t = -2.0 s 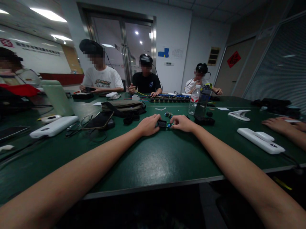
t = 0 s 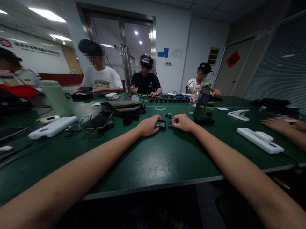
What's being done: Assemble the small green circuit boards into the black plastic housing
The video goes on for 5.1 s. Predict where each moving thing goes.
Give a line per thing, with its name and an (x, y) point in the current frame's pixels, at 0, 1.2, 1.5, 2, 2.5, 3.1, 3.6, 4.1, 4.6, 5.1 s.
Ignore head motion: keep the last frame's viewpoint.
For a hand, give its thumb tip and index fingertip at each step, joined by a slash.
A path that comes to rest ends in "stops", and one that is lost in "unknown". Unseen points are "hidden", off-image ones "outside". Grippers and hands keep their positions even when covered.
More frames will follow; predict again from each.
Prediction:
right hand: (174, 125)/(173, 126) (172, 122)/(170, 122) (173, 122)/(171, 122) (174, 119)/(170, 121) (173, 121)/(169, 122) (174, 121)/(170, 121) (174, 120)/(169, 121) (174, 120)/(169, 121) (174, 124)/(169, 123) (174, 128)/(169, 125)

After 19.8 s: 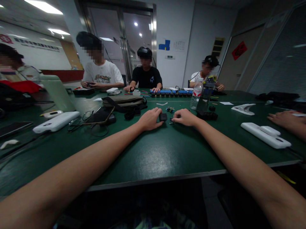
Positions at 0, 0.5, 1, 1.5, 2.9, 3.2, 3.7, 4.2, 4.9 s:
right hand: (172, 120)/(175, 122) (172, 121)/(175, 122) (172, 120)/(176, 118) (171, 120)/(171, 116) (173, 118)/(176, 121) stops

